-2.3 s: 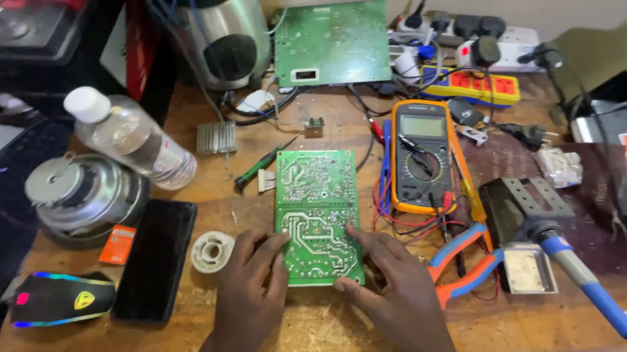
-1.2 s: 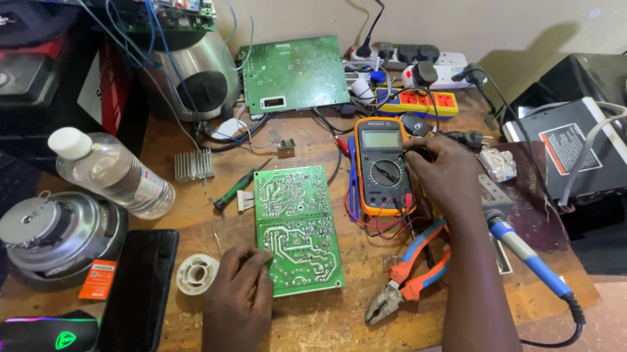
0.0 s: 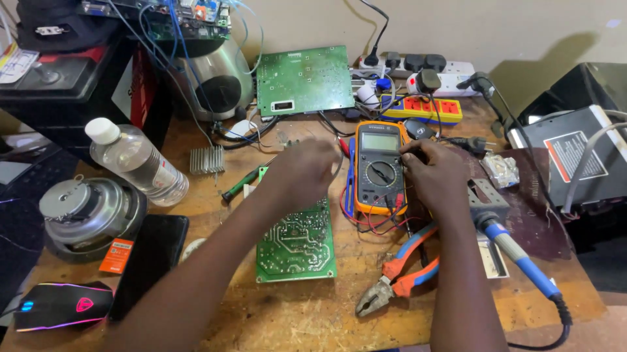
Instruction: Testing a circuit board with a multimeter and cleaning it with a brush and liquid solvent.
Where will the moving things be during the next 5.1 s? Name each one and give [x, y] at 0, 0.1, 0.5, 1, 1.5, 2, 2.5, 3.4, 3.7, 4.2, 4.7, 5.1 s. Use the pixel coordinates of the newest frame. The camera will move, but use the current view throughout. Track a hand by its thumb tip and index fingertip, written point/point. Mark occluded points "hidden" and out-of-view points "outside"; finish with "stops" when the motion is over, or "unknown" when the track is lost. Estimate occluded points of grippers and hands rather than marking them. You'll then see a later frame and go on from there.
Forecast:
black multimeter test clip: [404, 154] [404, 155] [403, 153] [392, 149] [332, 194] [332, 172] [337, 172] [325, 166] [314, 187] [306, 191] stops
red multimeter test clip: [344, 147] [344, 147] [351, 146] [261, 151] [266, 165] [267, 166] [263, 167] [261, 169] [274, 185] [278, 192] stops
blue toothbrush: [350, 180] [350, 180] [350, 180] [306, 174] [311, 207] [299, 173] [302, 175] [272, 144] stops
left hand: [328, 171]/[332, 169] [336, 152]/[342, 143] [337, 152]/[354, 140] [259, 156]/[261, 151] [261, 170]/[261, 161] [262, 169]/[270, 159] [258, 173]/[253, 166] [260, 177]/[270, 165] [277, 195]/[280, 180] [281, 200]/[281, 189] stops
right hand: [408, 159]/[400, 151] [407, 155]/[400, 149] [404, 156]/[397, 154] [395, 152]/[389, 145] [339, 205]/[321, 189] [326, 185]/[319, 163] [335, 188]/[327, 169] [327, 173]/[321, 159] [309, 191]/[301, 182] [303, 194]/[297, 185] stops

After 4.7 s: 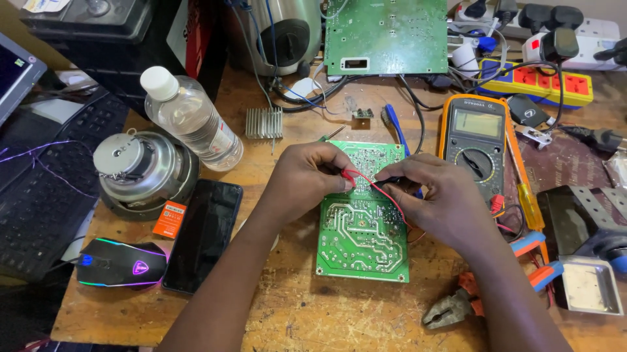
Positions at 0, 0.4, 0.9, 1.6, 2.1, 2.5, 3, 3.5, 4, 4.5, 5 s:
black multimeter test clip: [391, 183] [390, 185] [401, 180] [489, 146] stops
red multimeter test clip: [348, 176] [351, 178] [375, 176] [467, 148] stops
blue toothbrush: [397, 132] [397, 132] [397, 132] [397, 132] [388, 149] [446, 117] [412, 199] [405, 215] [416, 222] [415, 227] [416, 233]
clear plastic bottle with white cap: [194, 121] [194, 121] [194, 121] [194, 121] [194, 121] [201, 118] [291, 142] [278, 131] [289, 103] [277, 99] [271, 105]
left hand: [354, 188]/[357, 175] [356, 188]/[361, 178] [384, 189]/[374, 177] [271, 124]/[284, 111] [191, 121]/[128, 60] [239, 130]/[188, 90] [303, 168]/[309, 110] [296, 152]/[314, 100] [290, 120]/[349, 85] [276, 114]/[340, 82] [290, 118]/[330, 97]
right hand: [384, 185]/[378, 174] [386, 188]/[378, 177] [384, 203]/[382, 177] [504, 135]/[510, 103] [406, 173]/[393, 145] [438, 133]/[442, 116] [390, 187]/[370, 175] [376, 191]/[360, 187] [381, 188]/[363, 188] [379, 193]/[361, 192] [379, 196]/[363, 198]

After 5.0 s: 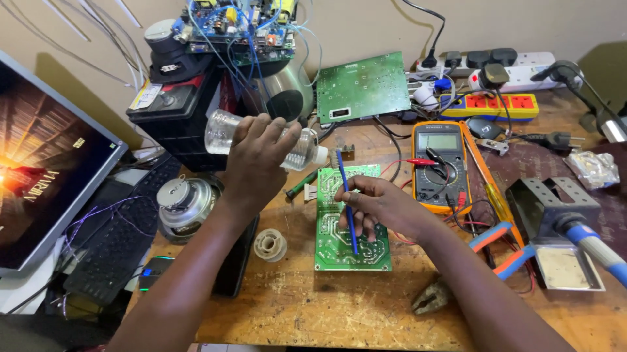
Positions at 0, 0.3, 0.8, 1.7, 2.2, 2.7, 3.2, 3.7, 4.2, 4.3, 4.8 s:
blue toothbrush: [348, 200] [347, 202] [346, 205] [345, 205] [357, 191] [378, 170] [375, 172] [359, 176] [372, 205] [351, 204] [370, 189]
clear plastic bottle with white cap: [265, 142] [263, 145] [260, 146] [262, 142] [267, 156] [285, 175] [269, 176] [255, 155] [244, 155] [244, 158] [254, 162]
left hand: [279, 150]/[299, 131] [278, 153]/[298, 131] [278, 151]/[295, 131] [286, 150]/[296, 131] [273, 168]/[299, 144] [291, 187]/[316, 172] [274, 190]/[301, 172] [276, 172]/[253, 132] [266, 166]/[233, 138] [268, 167]/[234, 142] [280, 177]/[243, 145]
right hand: [344, 195]/[336, 200] [343, 197]/[335, 200] [340, 199]/[333, 203] [340, 200]/[331, 203] [357, 185]/[346, 188] [376, 163]/[366, 163] [372, 165]/[363, 166] [367, 184]/[358, 182] [385, 206]/[379, 206] [362, 207]/[356, 206] [385, 191]/[382, 190]

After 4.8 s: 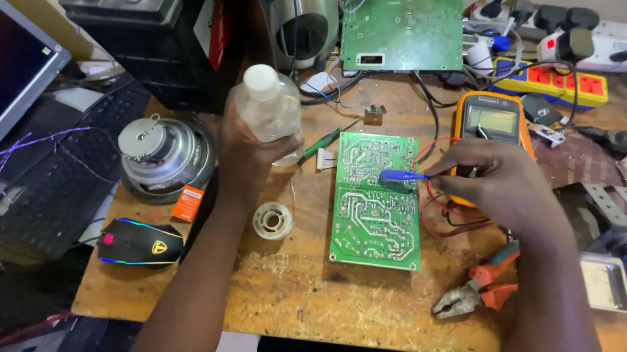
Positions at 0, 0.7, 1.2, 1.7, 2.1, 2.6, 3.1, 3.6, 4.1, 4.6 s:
blue toothbrush: [421, 177] [403, 174] [374, 199] [422, 190] [436, 187] [385, 189] [410, 174] [390, 192] [379, 179] [405, 159]
clear plastic bottle with white cap: [269, 115] [259, 110] [269, 113] [271, 111] [271, 112] [271, 111] [280, 116] [291, 112] [289, 108] [295, 106]
left hand: [302, 142]/[256, 88] [292, 132]/[253, 83] [300, 135]/[264, 84] [300, 135]/[266, 83] [301, 136]/[265, 82] [300, 136]/[270, 87] [311, 137]/[279, 85] [317, 143]/[292, 92] [313, 136]/[296, 97] [317, 135]/[279, 76]
right hand: [439, 182]/[433, 180] [419, 181]/[408, 176] [388, 201]/[377, 203] [437, 196]/[432, 191] [450, 192]/[442, 186] [397, 191]/[388, 190] [423, 177]/[418, 173] [405, 195]/[396, 185] [393, 187]/[382, 182] [414, 168]/[408, 163]

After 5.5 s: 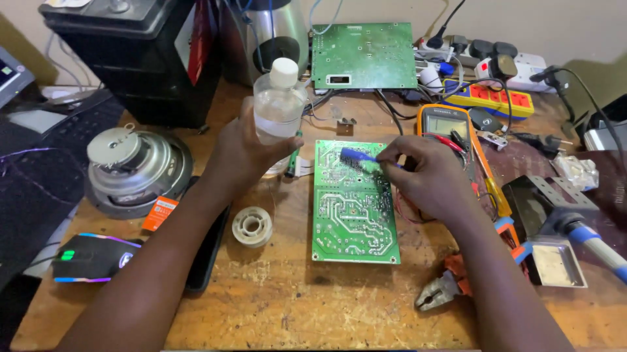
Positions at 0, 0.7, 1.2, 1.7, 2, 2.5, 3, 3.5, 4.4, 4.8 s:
blue toothbrush: [377, 160] [400, 137] [410, 130] [403, 134] [401, 136] [397, 138] [398, 138] [402, 135] [398, 142] [397, 142]
clear plastic bottle with white cap: [278, 112] [285, 117] [271, 126] [264, 123] [262, 122] [247, 116] [249, 117] [245, 115] [244, 114] [239, 112]
left hand: [301, 141]/[266, 110] [302, 148]/[271, 118] [266, 141]/[288, 110] [266, 129]/[287, 102] [261, 137]/[284, 99] [247, 132]/[271, 99] [251, 134]/[273, 97] [249, 136]/[269, 96] [247, 138]/[267, 95] [240, 133]/[263, 95]
right hand: [387, 164]/[380, 158] [411, 144]/[404, 145] [419, 138]/[415, 138] [414, 141]/[408, 140] [411, 142]/[406, 141] [407, 145]/[402, 143] [407, 146]/[403, 144] [412, 141]/[408, 141] [407, 146]/[402, 147] [407, 146]/[402, 146]

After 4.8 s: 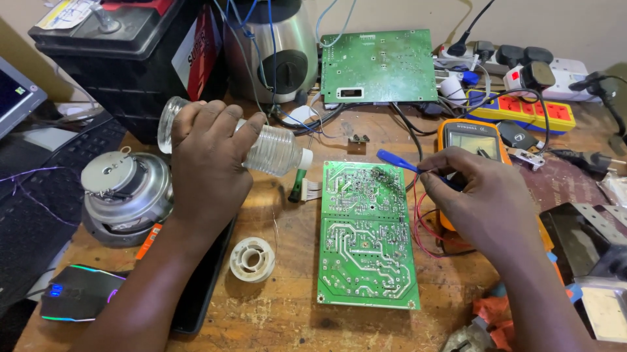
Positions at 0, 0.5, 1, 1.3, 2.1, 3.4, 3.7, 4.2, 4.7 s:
blue toothbrush: [415, 169] [415, 168] [400, 182] [385, 205] [374, 207] [377, 197] [378, 196] [379, 195] [367, 202]
clear plastic bottle with white cap: [235, 138] [236, 139] [248, 144] [274, 143] [268, 130] [275, 134] [294, 155] [284, 142] [268, 134]
left hand: [237, 161]/[261, 118] [237, 162]/[263, 120] [239, 167]/[265, 122] [266, 167]/[264, 122] [287, 170]/[258, 129] [291, 172]/[267, 127] [296, 184]/[290, 137] [293, 176]/[277, 129] [295, 169]/[271, 131]
right hand: [427, 175]/[422, 174] [427, 177]/[421, 174] [411, 188]/[406, 188] [400, 207]/[391, 207] [385, 214]/[373, 210] [389, 208]/[377, 201] [391, 205]/[382, 202] [390, 203]/[381, 201] [378, 215]/[365, 204]

